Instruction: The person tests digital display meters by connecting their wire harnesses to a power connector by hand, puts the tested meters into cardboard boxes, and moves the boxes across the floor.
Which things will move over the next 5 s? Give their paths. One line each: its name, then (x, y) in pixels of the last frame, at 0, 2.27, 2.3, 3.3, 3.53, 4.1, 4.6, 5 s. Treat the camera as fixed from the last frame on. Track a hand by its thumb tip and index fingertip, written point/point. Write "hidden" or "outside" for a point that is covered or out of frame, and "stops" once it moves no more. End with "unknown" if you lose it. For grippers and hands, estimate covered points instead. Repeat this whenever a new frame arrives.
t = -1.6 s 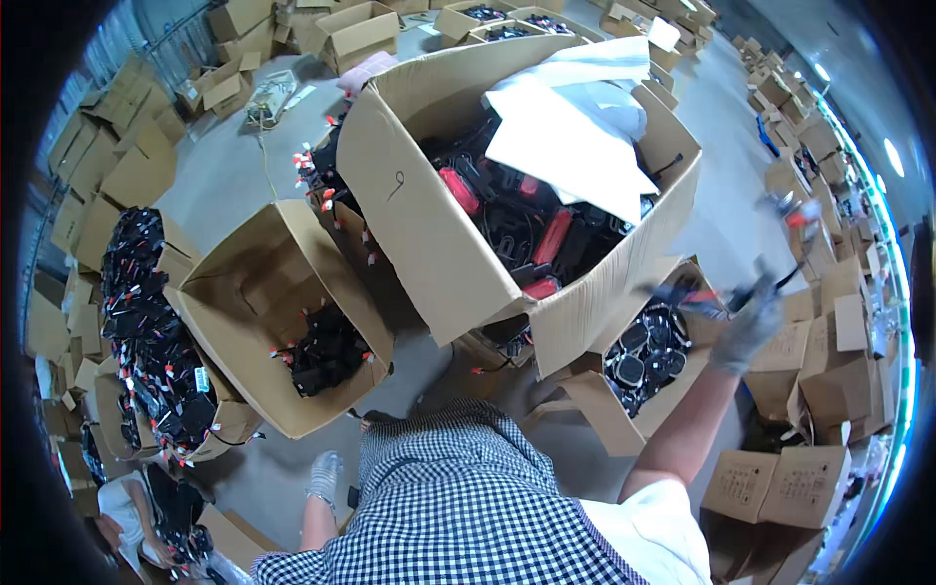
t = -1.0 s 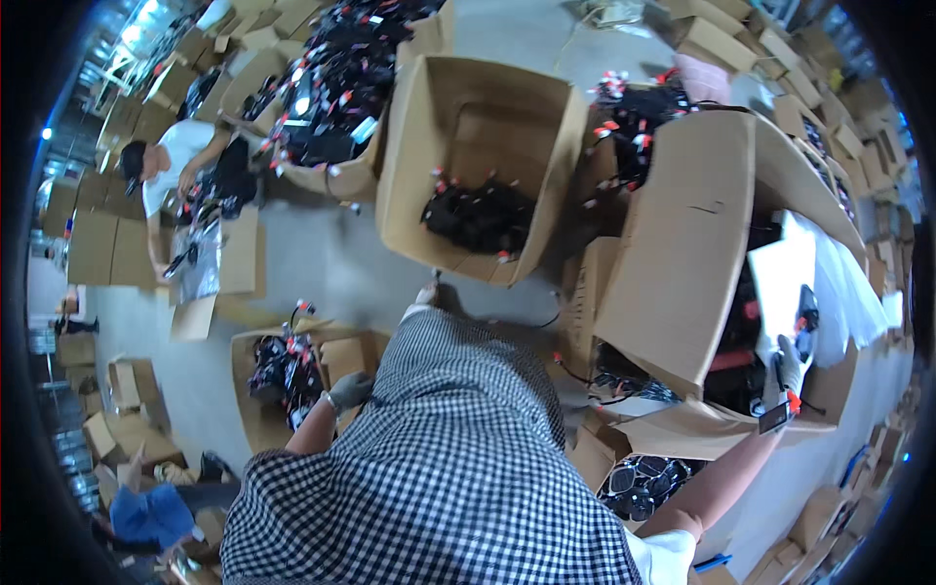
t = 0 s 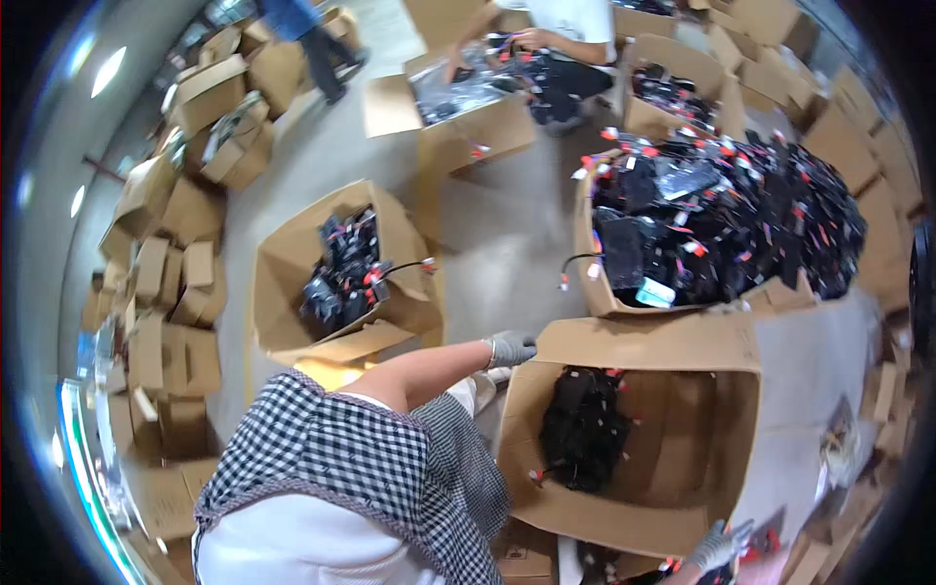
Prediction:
large open cardboard box: (632, 431) (697, 285) (711, 298) (668, 380) (669, 405) (745, 246) (751, 163) (751, 144)
white power connector with cable: hidden hidden hidden (526, 485) (514, 468) (488, 500) (710, 578) (734, 411)
left hand: (536, 355)/(532, 351) (526, 254)/(491, 194) (532, 294)/(512, 222) (636, 449)/(659, 441) (627, 404)/(649, 395) (504, 257)/(532, 247) (545, 332)/(579, 302) (617, 161)/(603, 162)
right hand: (730, 527)/(755, 512) (827, 455)/(858, 447) (779, 500)/(809, 496) (526, 475)/(540, 482) (514, 465)/(520, 470) (501, 500)/(504, 497) outside/(721, 565) (723, 419)/(743, 382)

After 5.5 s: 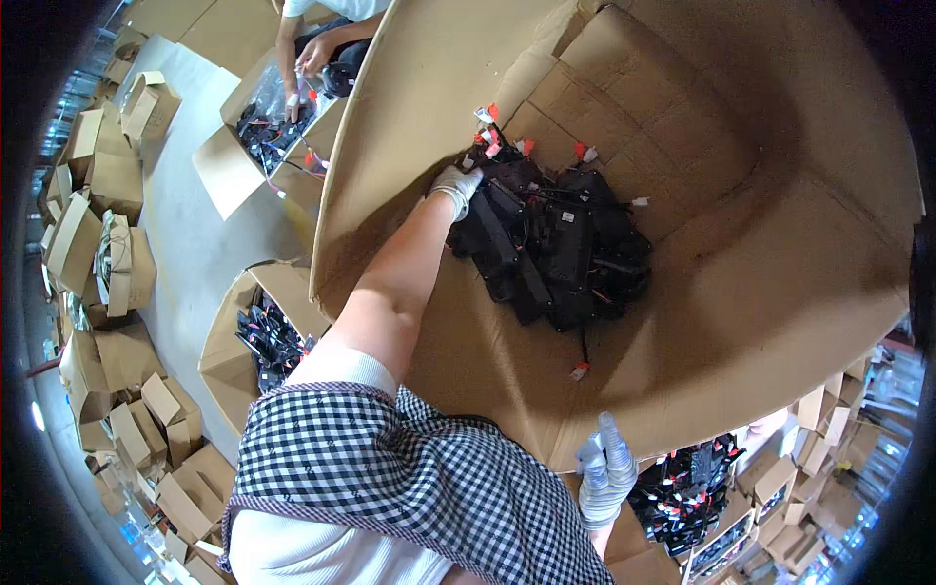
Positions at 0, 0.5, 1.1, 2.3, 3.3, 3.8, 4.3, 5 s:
white power connector with cable: (597, 439) (561, 475) (498, 450) (486, 423) (521, 426) (532, 423) (532, 431) (490, 408)
bunch of black display meters with wires: (494, 219) (492, 199) (496, 309) (492, 285) (495, 274) (512, 287) (499, 258) (492, 291)
left hand: (480, 167)/(465, 169) (578, 270)/(605, 246) (493, 354)/(494, 364) (464, 412)/(484, 401) (527, 202)/(531, 199) (585, 222)/(582, 206) (465, 392)/(488, 373) (473, 411)/(484, 394)
right hand: (588, 454)/(606, 420) (560, 483)/(577, 449) (507, 464)/(514, 419) (495, 430)/(486, 418) (522, 431)/(505, 430) (534, 427)/(517, 427) (534, 444)/(515, 435) (514, 415)/(487, 434)

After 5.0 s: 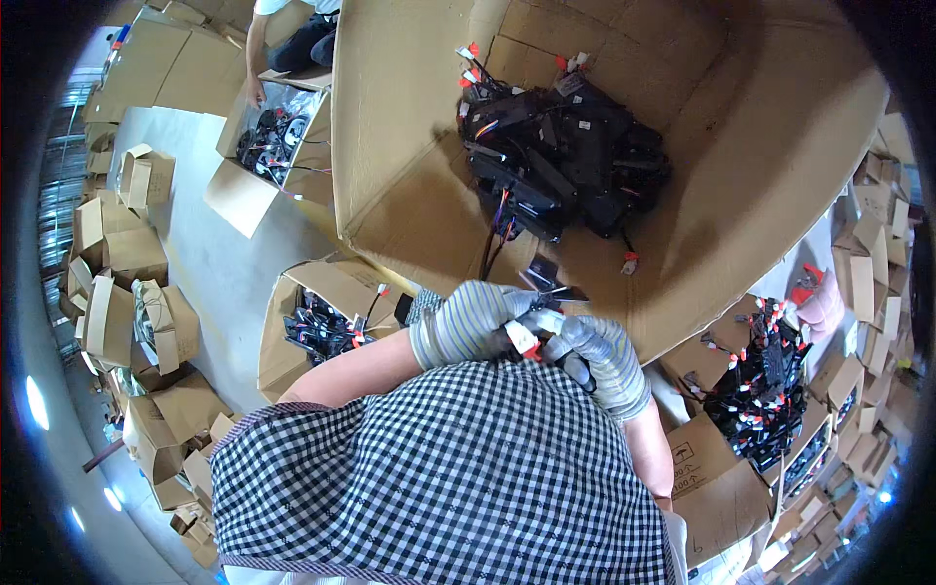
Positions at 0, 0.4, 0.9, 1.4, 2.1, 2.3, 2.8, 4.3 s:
white power connector with cable: (548, 319) (514, 315) (482, 360) (552, 333) (588, 316) (592, 308) (555, 299) (526, 304)
bunch of black display meters with wires: (519, 202) (523, 223) (505, 260) (535, 253) (535, 245) (542, 237) (548, 222) (553, 218)
left hand: (533, 332)/(540, 312) (506, 343)/(515, 322) (457, 389)/(472, 376) (479, 335)/(486, 312) (607, 129)/(597, 113) (585, 182)/(588, 162) (519, 364)/(525, 346) (502, 288)/(513, 263)
right hand: (575, 319)/(553, 350) (532, 305)/(515, 327) (497, 352)/(474, 367) (568, 340)/(543, 345) (597, 318)/(570, 333) (602, 313)/(577, 323) (561, 311)/(554, 307) (528, 321)/(530, 305)

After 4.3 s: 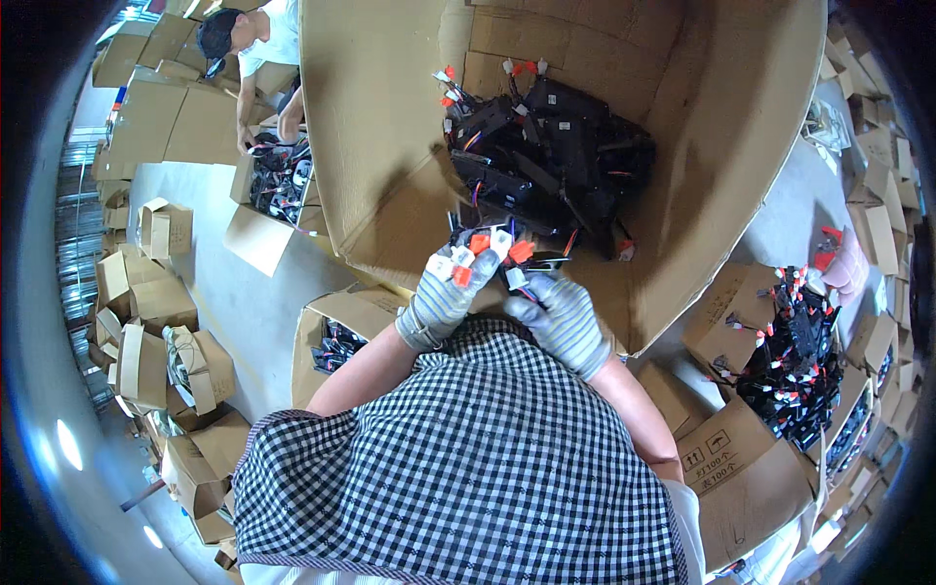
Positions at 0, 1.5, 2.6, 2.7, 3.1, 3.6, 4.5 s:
white power connector with cable: (516, 281) (513, 324) (509, 311) (507, 313) (514, 306) (558, 300) (669, 299)
bunch of black display meters with wires: (529, 202) (544, 209) (548, 210) (552, 209) (526, 212) (340, 341) (367, 377)
left hand: (494, 271)/(500, 247) (501, 326)/(499, 309) (503, 306)/(499, 299) (499, 309)/(497, 301) (472, 285)/(475, 277) (171, 457)/(161, 428) (398, 296)/(402, 285)
right hand: (520, 296)/(521, 282) (527, 330)/(540, 348) (518, 319)/(520, 335) (519, 323)/(517, 332) (531, 314)/(522, 325) (561, 303)/(561, 317) (671, 308)/(659, 314)

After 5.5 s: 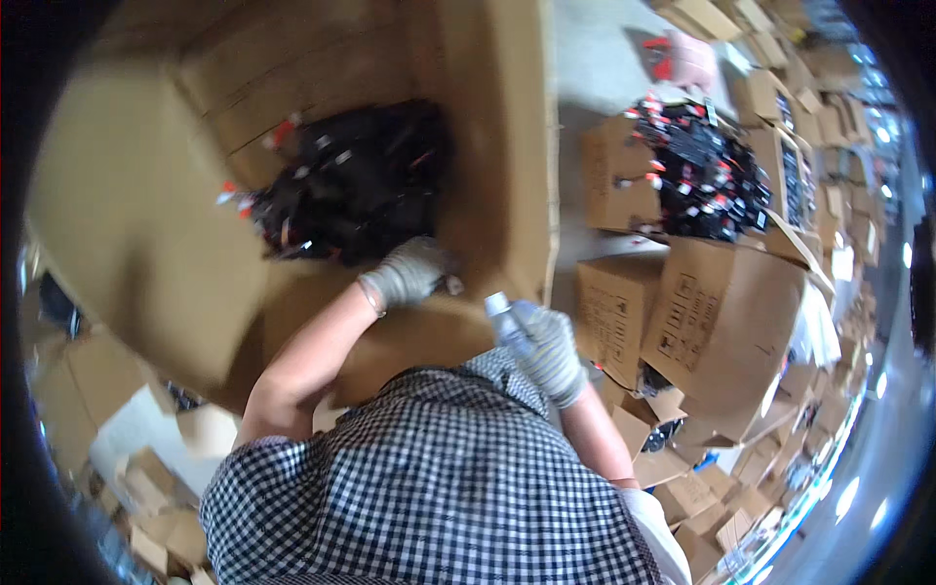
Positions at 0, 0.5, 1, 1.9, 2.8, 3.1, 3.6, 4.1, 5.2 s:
white power connector with cable: (497, 306) (440, 346) (429, 355) (407, 378) (456, 280) (403, 245) (421, 227) (438, 209) (386, 352)
bunch of black display meters with wires: (383, 227) (362, 260) (349, 275) (339, 290) (341, 298) (342, 266) (446, 305) (410, 272) (369, 250)
left hand: (448, 283)/(444, 277) (415, 362)/(411, 351) (412, 369)/(407, 354) (404, 388)/(408, 389) (390, 397)/(401, 374) (354, 359)/(368, 349) (338, 283)/(379, 256) (261, 337)/(263, 298) (392, 376)/(383, 354)
right hand: (497, 320)/(507, 327) (449, 346)/(447, 366) (435, 359)/(442, 362) (413, 373)/(432, 376) (470, 268)/(452, 253) (413, 243)/(402, 220) (497, 263)/(508, 266) (442, 220)/(443, 214) (382, 348)/(405, 367)

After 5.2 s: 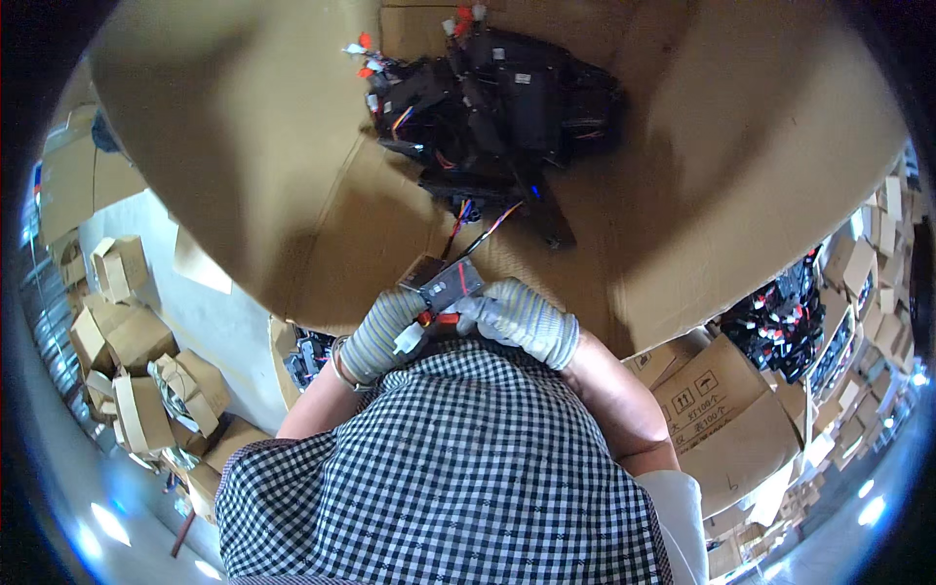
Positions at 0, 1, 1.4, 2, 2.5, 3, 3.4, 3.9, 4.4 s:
white power connector with cable: (458, 309) (458, 146) (534, 172) (564, 253) (495, 249) (432, 313) (435, 306) (422, 308) (522, 226)
bunch of black display meters with wires: (497, 193) (453, 175) (482, 174) (497, 238) (448, 191) (439, 200) (467, 195) (481, 190) (472, 169)
left hand: (439, 327)/(440, 298) (428, 261)/(438, 255) (412, 233)/(435, 230) (306, 219)/(326, 195) (431, 273)/(430, 249) (425, 298)/(413, 286) (418, 306)/(404, 283) (395, 296)/(387, 272) (392, 240)/(396, 228)
right hand: (459, 306)/(465, 331) (463, 144)/(476, 139) (543, 178)/(544, 166) (570, 263)/(579, 235) (503, 254)/(497, 212) (455, 314)/(446, 287) (445, 297)/(440, 282) (434, 316)/(433, 311) (522, 247)/(512, 250)

